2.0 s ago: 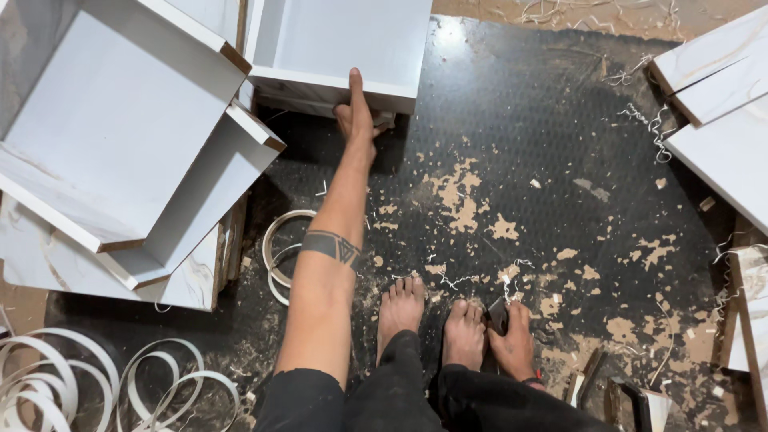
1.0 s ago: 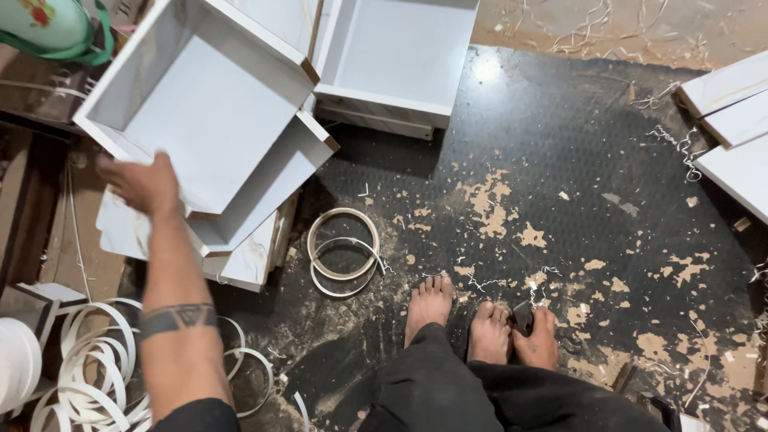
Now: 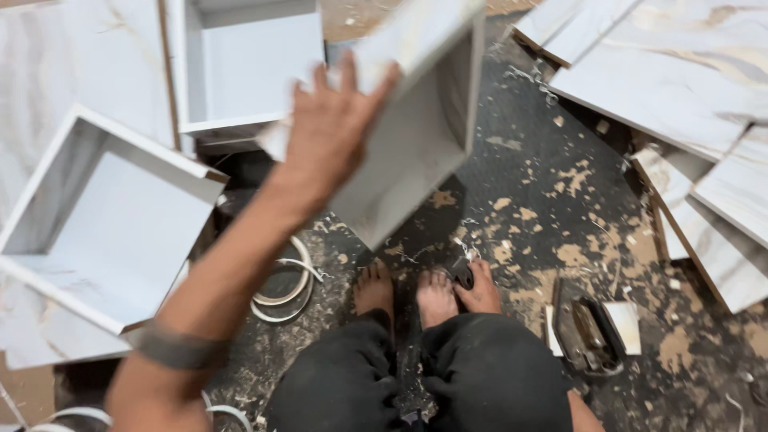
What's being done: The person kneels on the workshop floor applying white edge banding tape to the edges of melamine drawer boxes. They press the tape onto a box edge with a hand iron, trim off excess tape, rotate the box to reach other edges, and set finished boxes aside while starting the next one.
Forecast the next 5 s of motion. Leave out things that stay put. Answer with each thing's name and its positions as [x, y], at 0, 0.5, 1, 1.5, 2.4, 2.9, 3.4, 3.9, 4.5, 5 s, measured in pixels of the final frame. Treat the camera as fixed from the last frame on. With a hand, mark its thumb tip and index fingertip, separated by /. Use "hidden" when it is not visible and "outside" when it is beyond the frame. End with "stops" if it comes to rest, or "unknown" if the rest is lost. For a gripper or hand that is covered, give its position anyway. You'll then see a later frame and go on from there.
white marble-patterned drawer box: [396, 120] [457, 158] [466, 160] [470, 160] [476, 157] [474, 156] [490, 153] [502, 172] [504, 167] [502, 175]
flat metal trimming blade: [463, 276] [504, 250] [473, 222] hidden hidden hidden hidden hidden hidden hidden
left hand: [341, 118]/[387, 65] [421, 195]/[453, 138] [427, 190]/[453, 135] [434, 181]/[456, 132] [442, 171]/[459, 128] [433, 171]/[462, 127] [470, 194]/[477, 129] [489, 227]/[477, 147] [482, 222]/[475, 147] [428, 241]/[427, 172]
right hand: [454, 283]/[468, 261] [493, 255]/[506, 247] [474, 230]/[473, 212] [475, 232]/[470, 206] [454, 229]/[458, 219] [417, 224]/[421, 199] [410, 239]/[404, 225] [465, 230]/[463, 213] [482, 180]/[474, 165] [492, 223]/[495, 217]

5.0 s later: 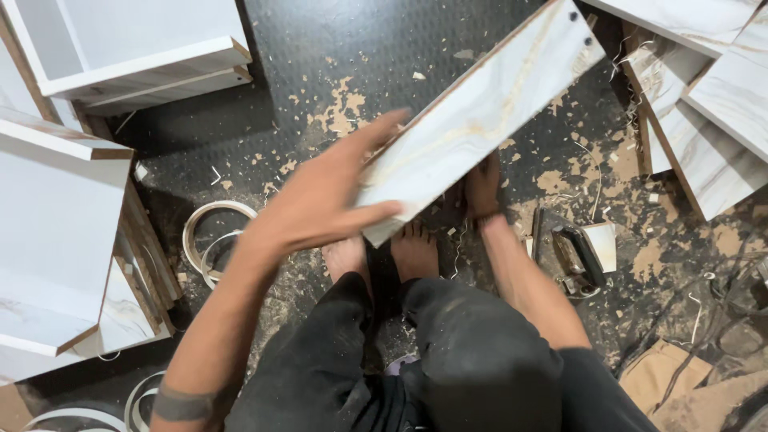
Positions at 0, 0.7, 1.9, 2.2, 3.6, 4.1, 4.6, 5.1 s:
white marble-patterned drawer box: [480, 120] [419, 123] [438, 85] [445, 88] [458, 99] [470, 90] [466, 102] [477, 92]
flat metal trimming blade: hidden [451, 217] [416, 176] [406, 165] [430, 202] [468, 159] [477, 170] [452, 212]
left hand: [395, 209]/[383, 118] [368, 132]/[363, 120] [363, 145]/[355, 112] [360, 146]/[354, 112] [399, 174]/[392, 164] [397, 173]/[390, 165] [379, 202]/[350, 147] [392, 214]/[354, 153]
right hand: [466, 153]/[469, 145] [437, 216]/[459, 186] [389, 173]/[385, 155] [396, 183]/[388, 160] [443, 170]/[450, 149] [475, 119]/[485, 98] [481, 143]/[485, 136] [456, 200]/[464, 179]

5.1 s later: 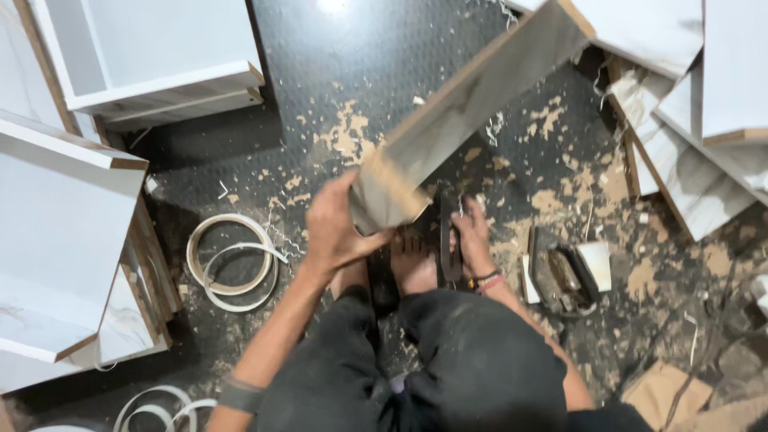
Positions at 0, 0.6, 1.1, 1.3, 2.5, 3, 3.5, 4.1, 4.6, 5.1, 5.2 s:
white marble-patterned drawer box: [474, 114] [476, 104] [492, 138] [491, 141] [485, 146] [467, 123] [470, 71] [464, 57] [218, 134] [179, 86] [107, 22]
flat metal trimming blade: [450, 230] [452, 202] [494, 198] hidden hidden [450, 256] hidden hidden [443, 240] stops
left hand: [393, 227]/[359, 167] [471, 149]/[477, 51] [471, 185]/[467, 95] [472, 187]/[471, 101] [476, 188]/[473, 101] [460, 193]/[432, 105] [448, 165]/[419, 72] [441, 157]/[417, 68] [313, 180]/[242, 145] [222, 141]/[204, 140] [185, 106]/[177, 112]
right hand: [455, 218]/[462, 198] [445, 217]/[453, 185] [482, 199]/[486, 182] [484, 192]/[480, 172] [421, 183]/[414, 162] [457, 206]/[457, 192] [449, 143]/[426, 127] [474, 150]/[472, 140] [440, 227]/[443, 220] stops

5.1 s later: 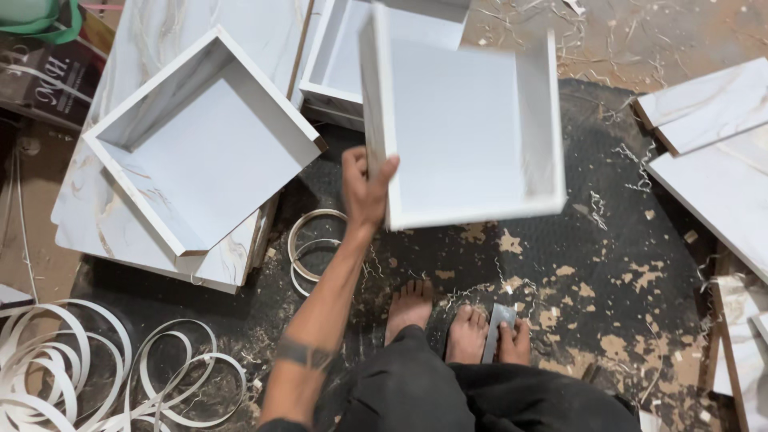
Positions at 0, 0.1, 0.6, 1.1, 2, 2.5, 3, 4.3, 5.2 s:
white marble-patterned drawer box: [462, 126] [439, 70] [348, 26] [384, 44] stops
white drawer box with gold veins: [204, 144] [204, 144] [204, 144] [204, 144] [208, 162] [298, 168] [541, 195] [592, 224] [591, 218]
left hand: [395, 161]/[369, 152] [383, 126]/[361, 124] [382, 60]/[378, 88] [373, 97]/[362, 103] [166, 222]/[143, 207] [237, 240]/[179, 168] [526, 236]/[543, 163] [538, 266]/[584, 203] [543, 246]/[593, 191]
right hand: [503, 314]/[506, 311] [502, 315]/[506, 312] [502, 321]/[505, 319] [502, 320]/[506, 316] [495, 316]/[498, 308] [491, 317]/[498, 309] [509, 314]/[515, 304] [555, 234]/[547, 220] [433, 265]/[437, 239]

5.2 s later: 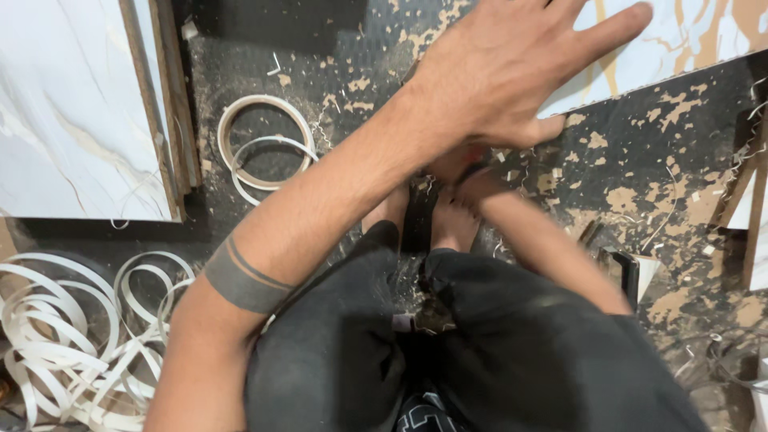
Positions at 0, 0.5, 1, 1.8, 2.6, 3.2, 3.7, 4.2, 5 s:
white drawer box with gold veins: [624, 48] [626, 60] [562, 28] [552, 99] [597, 72] [608, 82] [624, 82] [631, 86] [582, 87]
flat metal trimming blade: hidden [508, 161] [509, 176] [510, 126] [446, 138] [443, 133] [476, 164] [527, 134] [522, 186]
left hand: [546, 108]/[640, 0] [513, 113]/outside [407, 68]/[409, 47] [416, 125]/[408, 94] [463, 106]/[456, 103] [465, 95]/[456, 89] [490, 143]/[476, 128] [483, 146]/[473, 133] [442, 188]/[429, 123]
right hand: [406, 145]/[408, 108] [491, 166]/[511, 145] [500, 186]/[510, 174] [505, 145]/[514, 105] [456, 157]/[451, 132] [445, 147]/[453, 121] [499, 149]/[509, 139] [556, 98]/[572, 95] [529, 163]/[538, 152]

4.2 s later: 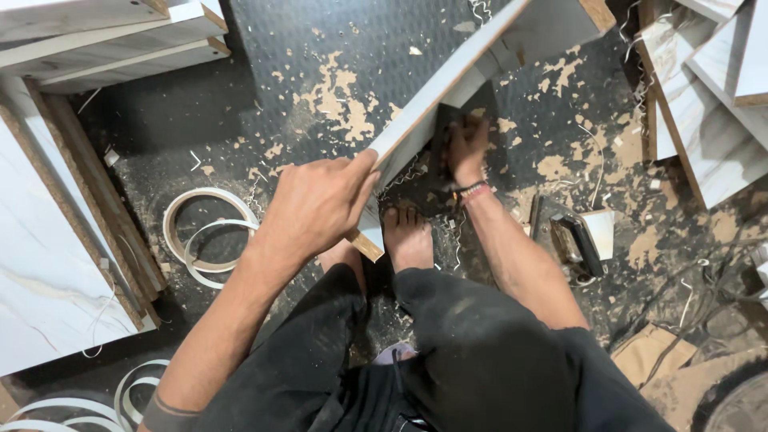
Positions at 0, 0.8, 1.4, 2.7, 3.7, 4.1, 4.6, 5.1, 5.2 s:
white drawer box with gold veins: [474, 84] [463, 88] [477, 101] [524, 102] [511, 77] [458, 64] [456, 76] [475, 61] [477, 63]
flat metal trimming blade: [446, 138] [462, 186] [451, 166] hidden hidden [424, 200] hidden hidden hidden
left hand: [375, 176]/[364, 167] [382, 215]/[345, 163] [444, 161]/[460, 41] [456, 147]/[474, 40] [447, 124]/[459, 21] [444, 139]/[383, 32] [443, 155]/[386, 53] [450, 157]/[397, 52] [451, 159]/[399, 54]
right hand: [458, 100]/[470, 92] [457, 164]/[465, 149] [440, 176]/[459, 142] [433, 152]/[439, 143] [392, 144]/[392, 109] [425, 150]/[419, 148] [404, 116]/[410, 98] [425, 71]/[436, 59] [444, 56]/[456, 46]

